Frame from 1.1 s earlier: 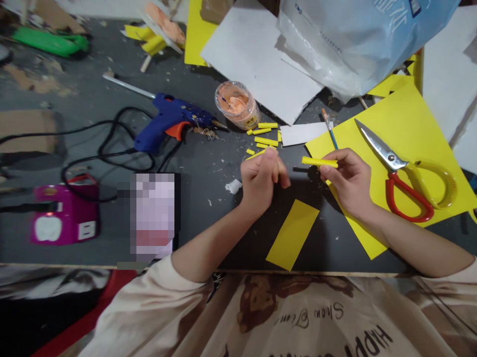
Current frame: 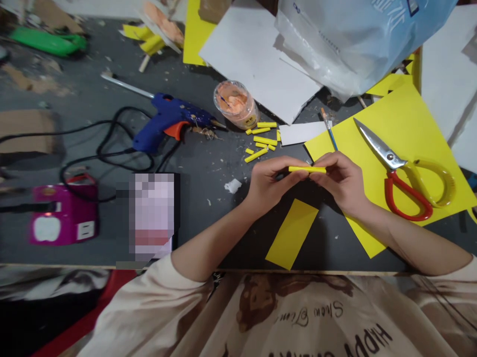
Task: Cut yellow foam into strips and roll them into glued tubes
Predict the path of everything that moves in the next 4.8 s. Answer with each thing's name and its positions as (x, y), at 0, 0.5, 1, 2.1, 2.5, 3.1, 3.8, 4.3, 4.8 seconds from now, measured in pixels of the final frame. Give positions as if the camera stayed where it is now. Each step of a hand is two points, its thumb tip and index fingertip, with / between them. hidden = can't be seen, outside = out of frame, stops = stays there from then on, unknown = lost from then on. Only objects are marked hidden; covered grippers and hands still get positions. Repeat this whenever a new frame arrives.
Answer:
left hand: (311, 173)/(311, 169) (311, 173)/(313, 172) (310, 173)/(312, 172) (308, 170)/(307, 169) (309, 172)/(307, 171) (310, 171)/(306, 175) (308, 165)/(300, 163) (309, 172)/(310, 165) (309, 171)/(310, 167)
right hand: (308, 175)/(314, 172) (309, 175)/(315, 177) (309, 175)/(316, 177) (312, 174)/(303, 167) (312, 175)/(301, 170) (313, 175)/(303, 172) (313, 167)/(310, 156) (312, 169)/(307, 167) (311, 168)/(307, 170)

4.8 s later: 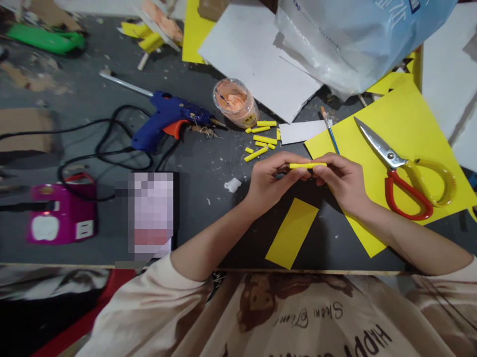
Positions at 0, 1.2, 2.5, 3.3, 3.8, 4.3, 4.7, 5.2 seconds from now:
long rolled yellow tube: (308, 166) (317, 156) (320, 155) (310, 163) (283, 142) (287, 160) (280, 152) (280, 152)
rectangular yellow strip: (292, 233) (292, 233) (292, 233) (292, 233) (292, 233) (302, 234) (305, 232) (319, 203)
left hand: (309, 170)/(310, 166) (304, 156)/(295, 155) (283, 147)/(280, 176) (303, 168)/(296, 137) (269, 146)/(277, 141) (276, 161)/(287, 159) (277, 157)/(292, 148) (303, 174)/(304, 161)
right hand: (311, 167)/(307, 169) (324, 155)/(318, 157) (327, 154)/(320, 155) (317, 162)/(313, 169) (301, 185)/(299, 166) (302, 211)/(307, 204) (301, 218)/(307, 202) (309, 174)/(308, 179)

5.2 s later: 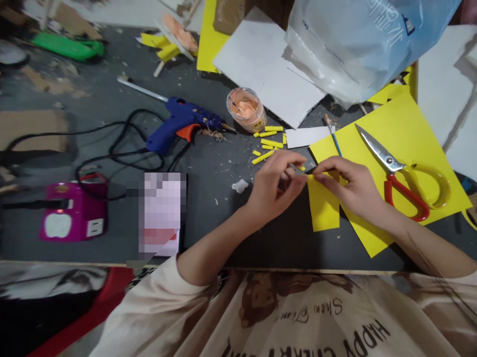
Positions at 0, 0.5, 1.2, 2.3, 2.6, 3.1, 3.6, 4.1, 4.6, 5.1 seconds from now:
rectangular yellow strip: (324, 203) (315, 198) (309, 209) (307, 214) (306, 209) (313, 209) (310, 214) (313, 218) (320, 219) (315, 210)
left hand: (309, 176)/(309, 164) (315, 175)/(309, 175) (315, 173)/(313, 177) (319, 178)/(305, 181) (319, 177)/(304, 180) (313, 176)/(306, 179) (311, 174)/(297, 177) (306, 173)/(295, 176) (315, 184)/(308, 189) (303, 179)/(302, 183)
right hand: (313, 177)/(312, 182) (311, 175)/(316, 173) (315, 175)/(319, 176) (313, 179)/(313, 180) (312, 178)/(318, 179) (315, 176)/(315, 169) (315, 177)/(320, 177) (318, 176)/(321, 174) (314, 181)/(316, 182) (327, 162)/(314, 171)

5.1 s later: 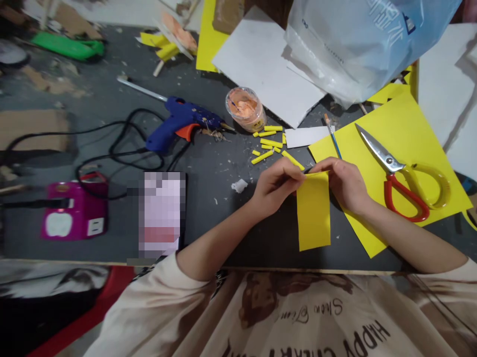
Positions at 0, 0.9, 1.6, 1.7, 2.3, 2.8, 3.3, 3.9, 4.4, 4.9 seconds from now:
rectangular yellow strip: (314, 210) (308, 199) stops
left hand: (302, 179)/(302, 183) (308, 170)/(308, 173) (311, 178)/(309, 177) (311, 178)/(309, 178) (310, 174)/(308, 173) (310, 174)/(308, 176) (309, 176)/(308, 174) (309, 175)/(308, 177) (309, 175)/(308, 175) (308, 173)/(305, 174)
right hand: (326, 162)/(314, 171) (316, 172)/(311, 171) (317, 177)/(308, 178) (317, 177)/(308, 180) (314, 174)/(311, 172) (315, 175)/(311, 175) (317, 172)/(312, 174) (315, 175)/(311, 175) (316, 174)/(314, 176) (316, 174)/(313, 172)

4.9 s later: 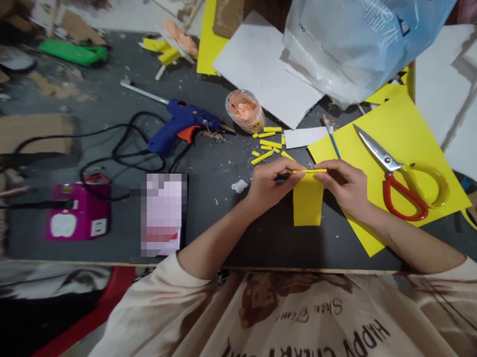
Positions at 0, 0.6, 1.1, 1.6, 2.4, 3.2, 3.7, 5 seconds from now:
right hand: (315, 174)/(312, 172) (318, 169)/(315, 170) (317, 172)/(314, 175) (310, 177)/(309, 173) (317, 177)/(312, 182) (308, 173)/(311, 181) (313, 172)/(314, 178) (311, 172)/(316, 179)

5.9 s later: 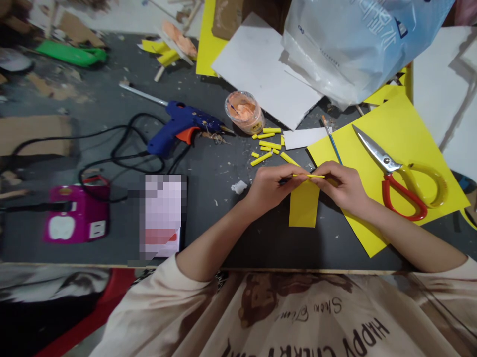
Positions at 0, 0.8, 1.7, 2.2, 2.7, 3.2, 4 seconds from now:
rectangular yellow strip: (304, 201) (302, 201) (309, 199) (306, 195) stops

